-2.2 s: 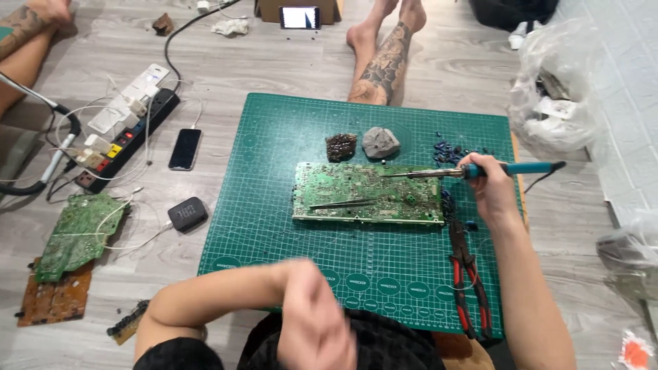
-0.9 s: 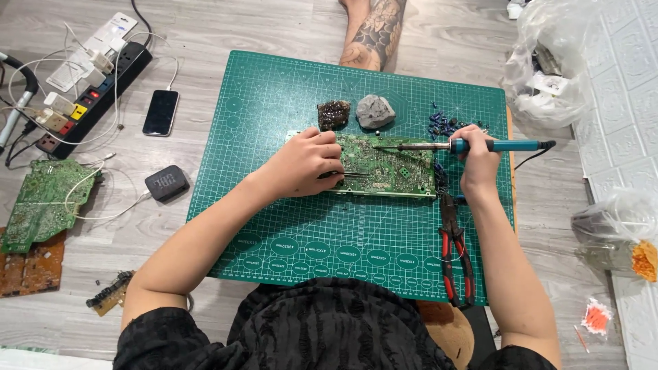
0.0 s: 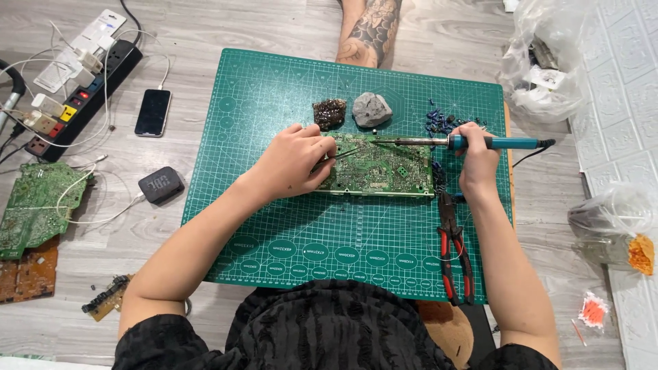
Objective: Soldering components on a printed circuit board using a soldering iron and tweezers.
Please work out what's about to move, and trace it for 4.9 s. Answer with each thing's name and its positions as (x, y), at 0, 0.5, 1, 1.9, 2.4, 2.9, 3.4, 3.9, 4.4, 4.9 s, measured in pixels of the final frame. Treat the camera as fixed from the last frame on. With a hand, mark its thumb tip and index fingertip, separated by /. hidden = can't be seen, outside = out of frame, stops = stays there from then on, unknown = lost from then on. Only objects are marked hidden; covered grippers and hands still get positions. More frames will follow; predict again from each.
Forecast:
teal-handled soldering iron: (456, 142) (457, 145) (461, 145) (461, 145) (456, 141) (456, 142) (471, 140) (468, 140) (469, 140) (455, 142)
metal tweezers: (333, 157) (333, 154) (325, 149) (334, 141) (328, 142) stops
left hand: (330, 159)/(324, 158) (329, 154)/(326, 152) (327, 150)/(327, 143) (328, 140)/(327, 141) (327, 143)/(326, 141) stops
right hand: (462, 126)/(450, 137) (461, 129)/(449, 142) (465, 130)/(453, 141) (466, 127)/(452, 139) (463, 121)/(450, 136) (460, 122)/(449, 137) (476, 122)/(462, 135) (474, 124)/(461, 137) (473, 124)/(461, 136) (459, 124)/(447, 139)

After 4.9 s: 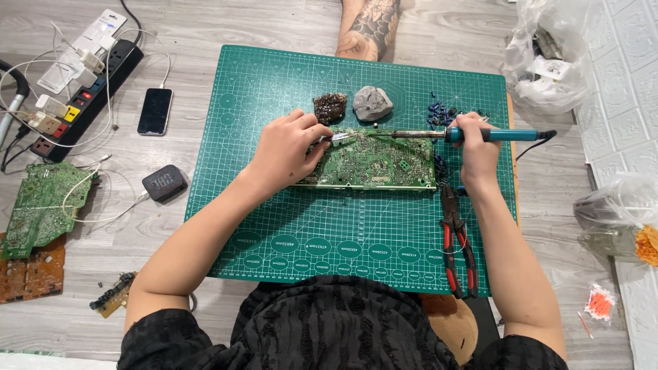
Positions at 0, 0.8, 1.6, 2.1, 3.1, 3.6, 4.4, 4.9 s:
teal-handled soldering iron: (455, 135) (455, 135) (441, 143) (441, 143) (437, 142) (441, 143) (437, 148) (435, 147)
right hand: (460, 116)/(448, 132) (457, 119)/(446, 132) (444, 124)/(435, 147) (444, 125)/(434, 149) (425, 136)/(430, 141) (432, 130)/(438, 133) (420, 146)/(432, 142) (422, 146)/(431, 142)

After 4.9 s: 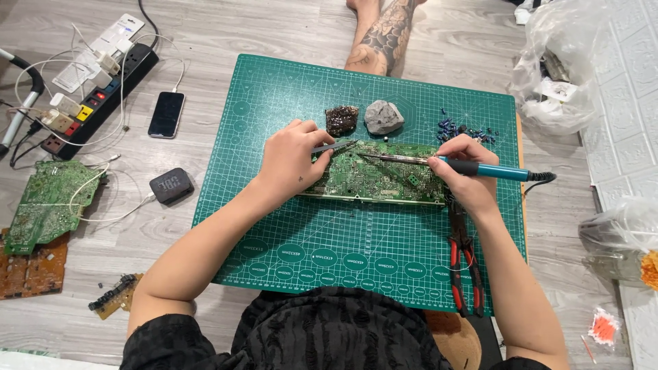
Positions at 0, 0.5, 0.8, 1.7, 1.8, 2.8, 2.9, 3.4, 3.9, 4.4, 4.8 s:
teal-handled soldering iron: (442, 162) (441, 162) (446, 162) (470, 156) (467, 156) (468, 160) (467, 162) stops
right hand: (429, 161)/(438, 157) (428, 156)/(438, 153) (431, 158)/(442, 155) (453, 140)/(467, 148) (452, 139)/(464, 149) (463, 141)/(476, 154) (461, 141)/(476, 155) (459, 141)/(472, 154) stops

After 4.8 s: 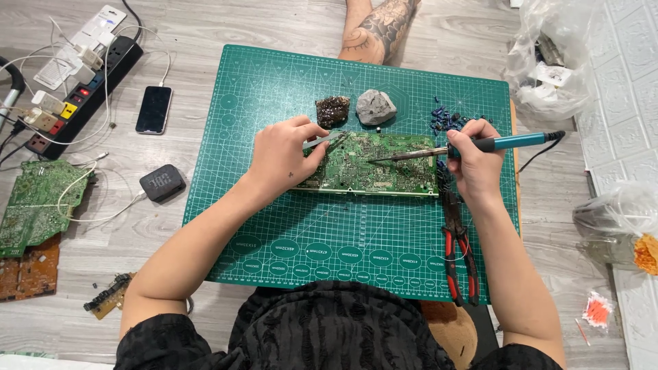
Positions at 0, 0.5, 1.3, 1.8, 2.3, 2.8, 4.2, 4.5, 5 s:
metal tweezers: (318, 142) (316, 140) (317, 140) (318, 141) (324, 144) (328, 147) stops
left hand: (324, 143)/(323, 138) (323, 139)/(320, 136) (325, 142)/(326, 137) (325, 143)/(326, 139) (329, 146)/(331, 142) (331, 149)/(333, 145) stops
right hand: (451, 128)/(464, 142) (453, 127)/(466, 140) (457, 129)/(470, 142) (462, 127)/(473, 140) (463, 126)/(474, 140) (464, 127)/(476, 141) (465, 125)/(475, 138) stops

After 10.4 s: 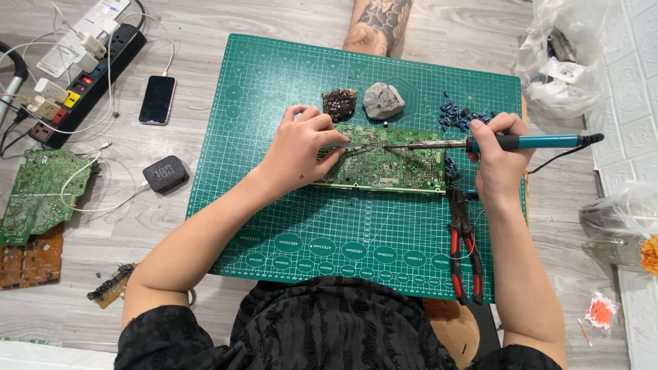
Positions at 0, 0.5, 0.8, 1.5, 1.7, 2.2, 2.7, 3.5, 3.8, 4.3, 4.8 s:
teal-handled soldering iron: (477, 144) (478, 141) (477, 140) (462, 153) (463, 152) (470, 145) stops
right hand: (475, 124)/(489, 136) (477, 121)/(491, 133) (477, 119)/(492, 132) (456, 132)/(470, 145) (450, 137)/(470, 144) (473, 119)/(482, 140) (472, 122)/(483, 141) (478, 118)/(485, 125) (482, 119)/(517, 89) (475, 122)/(474, 119) (477, 120)/(474, 127)

